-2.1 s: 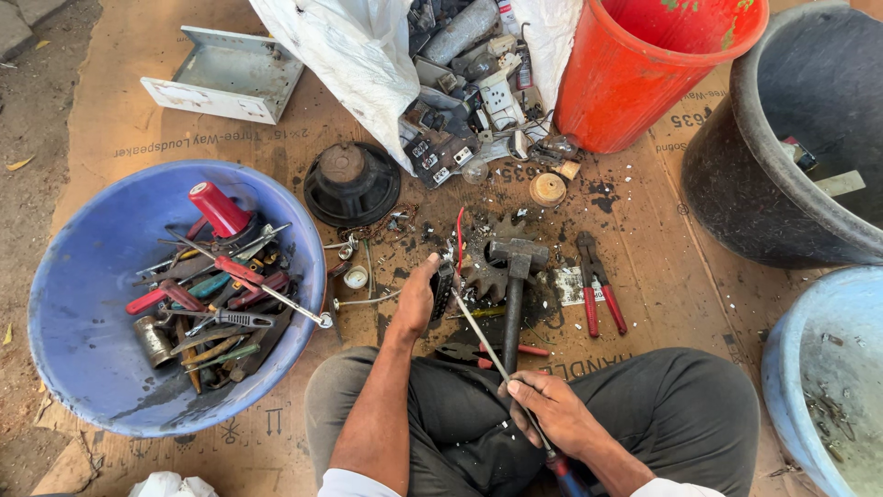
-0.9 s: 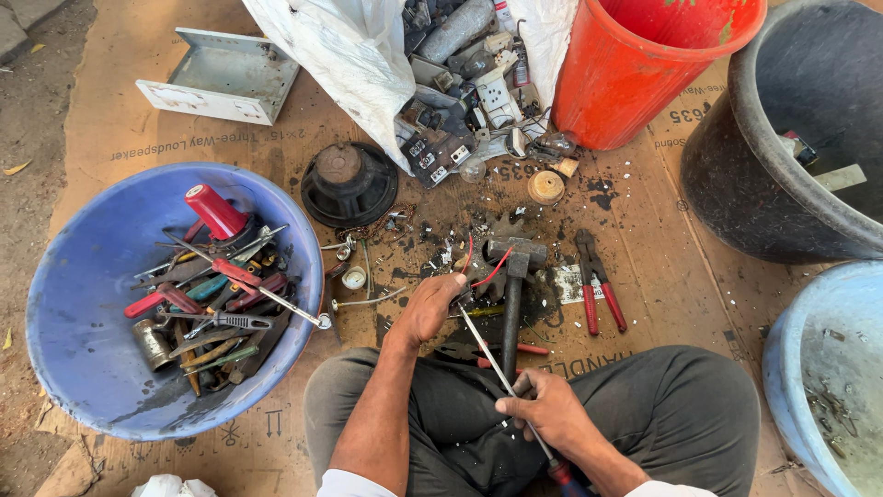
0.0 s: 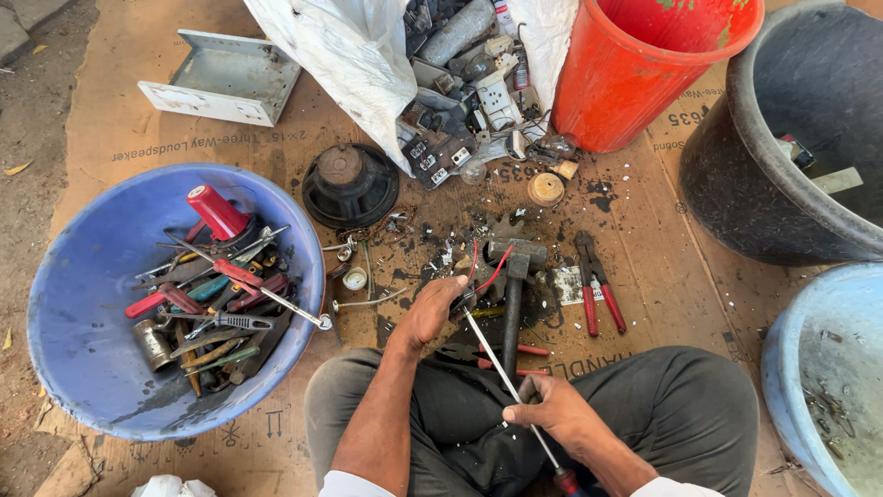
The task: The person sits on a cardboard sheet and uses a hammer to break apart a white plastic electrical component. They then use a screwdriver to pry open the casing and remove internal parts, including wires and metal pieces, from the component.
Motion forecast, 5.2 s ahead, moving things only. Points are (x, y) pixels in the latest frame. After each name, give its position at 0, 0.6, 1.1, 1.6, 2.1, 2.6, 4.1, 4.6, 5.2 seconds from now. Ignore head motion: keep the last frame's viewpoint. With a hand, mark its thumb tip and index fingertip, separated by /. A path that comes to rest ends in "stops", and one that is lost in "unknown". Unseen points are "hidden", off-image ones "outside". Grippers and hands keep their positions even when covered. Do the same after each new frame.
left hand: (462, 277)/(468, 305) (463, 275)/(470, 304) (463, 275)/(470, 301) (456, 269)/(468, 297) (456, 270)/(470, 295) (463, 275)/(475, 296) (475, 288)/(488, 303) (450, 272)/(468, 294) (456, 275)/(471, 297)
right hand: (506, 412)/(517, 409) (514, 403)/(508, 402) (510, 401)/(516, 403) (507, 405)/(519, 400) (512, 394)/(502, 401) (512, 396)/(505, 402) (523, 419)/(523, 425) (505, 397)/(500, 403) (508, 407)/(510, 415)

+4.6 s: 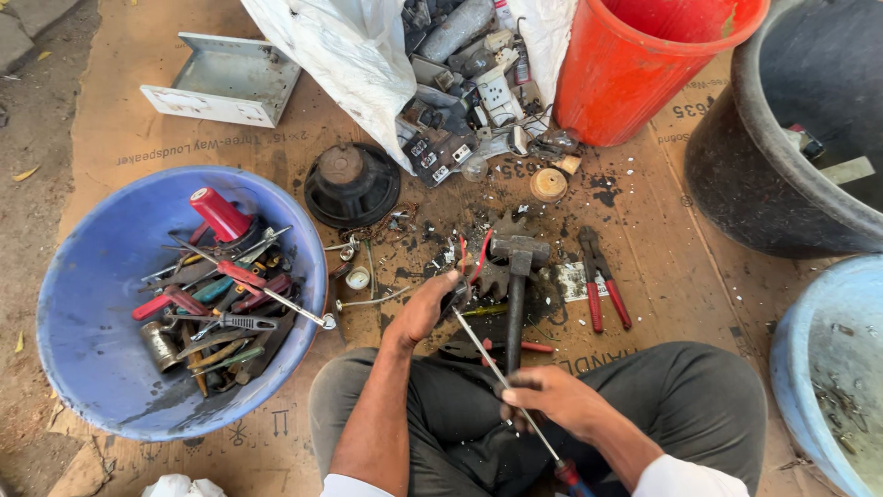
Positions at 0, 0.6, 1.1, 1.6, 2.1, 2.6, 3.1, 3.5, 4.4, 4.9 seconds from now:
long screwdriver with red and blue handle: (524, 411) (526, 415) (530, 420) (529, 422) (531, 421) (533, 422) (535, 401) stops
black electrical component with red wires: (457, 293) (458, 294) (463, 296) (462, 298) (462, 298) (463, 296) (453, 277) (455, 259) (456, 279) (460, 279)
left hand: (451, 270)/(469, 292) (458, 272)/(473, 294) (459, 274)/(474, 298) (460, 276)/(475, 296) (460, 274)/(473, 299) (462, 274)/(476, 296) (480, 283)/(464, 259) (481, 269)/(464, 250) (448, 250)/(468, 266) (458, 254)/(472, 270)
right hand: (508, 395)/(504, 400) (511, 405)/(513, 412) (503, 412)/(516, 410) (505, 412)/(510, 400) (512, 400)/(508, 403) (507, 401)/(516, 404) (519, 391)/(531, 385) (518, 386)/(530, 380) (515, 371)/(503, 369) (514, 372)/(504, 370)

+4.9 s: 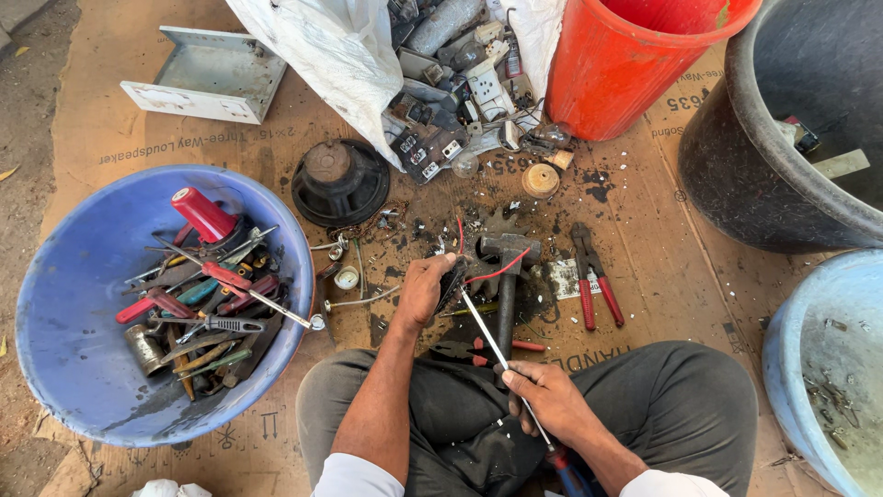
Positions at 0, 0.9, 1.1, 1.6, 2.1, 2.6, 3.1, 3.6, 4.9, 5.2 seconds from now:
long screwdriver with red and blue handle: (524, 399) (516, 414) (514, 411) (514, 409) (513, 395) (506, 404) (505, 406) (505, 408) (486, 406) (484, 397)
black electrical component with red wires: (451, 282) (452, 287) (453, 286) (451, 285) (444, 277) (444, 278) (447, 278) (448, 280) (437, 277) (424, 277)
left hand: (449, 256)/(463, 272) (456, 268)/(462, 277) (457, 268)/(462, 280) (454, 267)/(463, 278) (437, 250)/(453, 264) (440, 254)/(450, 270) (449, 261)/(454, 271) (453, 265)/(452, 277) (417, 242)/(450, 250) (397, 234)/(433, 249)
right hand: (507, 375)/(497, 373) (494, 401)/(504, 391) (503, 387)/(495, 391) (497, 389)/(503, 392) (499, 382)/(485, 383) (491, 392)/(481, 371) (493, 390)/(484, 376) (488, 403)/(494, 397) (476, 400)/(482, 369) (482, 388)/(486, 379)

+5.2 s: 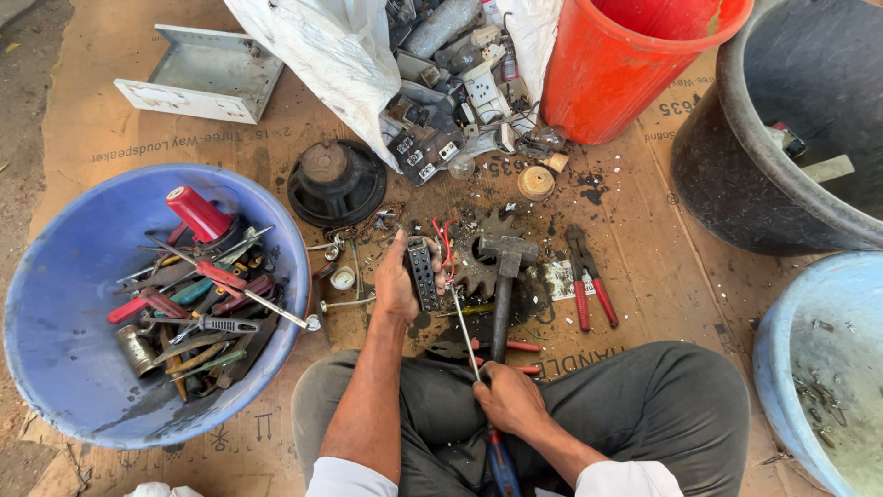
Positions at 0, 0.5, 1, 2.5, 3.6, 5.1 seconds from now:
long screwdriver with red and blue handle: (481, 393) (502, 375) (498, 386) (515, 406) (523, 412) (528, 413)
black electrical component with red wires: (424, 273) (423, 272) (435, 275) (460, 289) (464, 291) (467, 295)
left hand: (397, 231)/(433, 246) (400, 231)/(431, 250) (424, 239)/(446, 267) (463, 273)/(470, 280) (468, 272)/(477, 284) (472, 276)/(479, 288)
right hand: (480, 384)/(484, 375) (508, 367)/(481, 363) (491, 374)/(474, 359) (513, 406)/(505, 413) (509, 400)/(512, 401) (514, 395)/(507, 385)

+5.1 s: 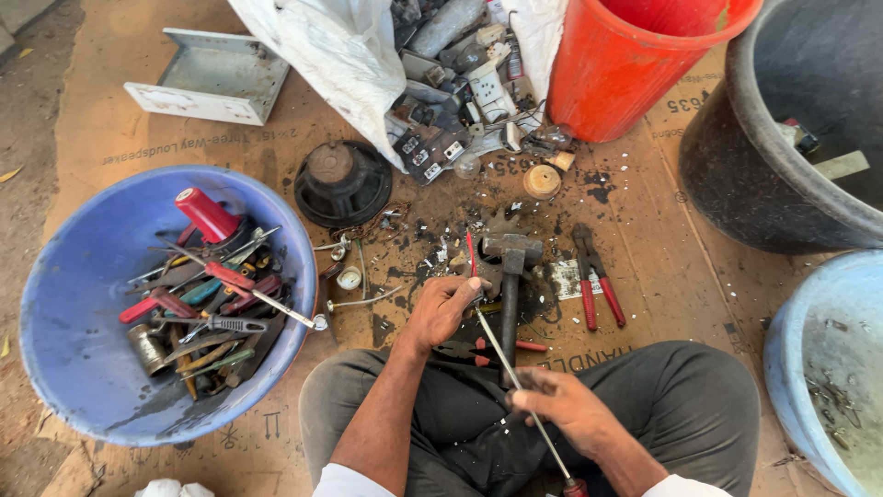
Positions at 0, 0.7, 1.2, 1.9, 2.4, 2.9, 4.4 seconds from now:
left hand: (477, 279)/(484, 290) (478, 277)/(485, 289) (479, 276)/(486, 287) (463, 264)/(472, 279) (468, 267)/(482, 286) (473, 275)/(485, 283) (481, 283)/(497, 280)

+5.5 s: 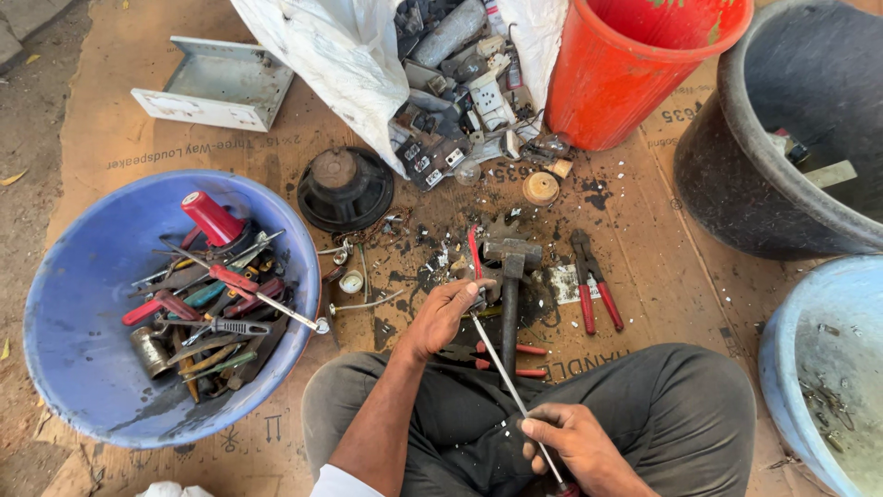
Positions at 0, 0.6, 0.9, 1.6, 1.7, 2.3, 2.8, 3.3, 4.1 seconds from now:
black electrical component with red wires: (473, 301) (459, 290) (469, 293) (470, 295) stops
right hand: (529, 425)/(522, 433) (504, 417)/(521, 419) (519, 425)/(510, 421) (516, 427)/(524, 431) (512, 430)/(526, 425) (519, 426)/(514, 415) (524, 419)/(517, 417) (523, 411)/(515, 420) (521, 416)/(512, 411)

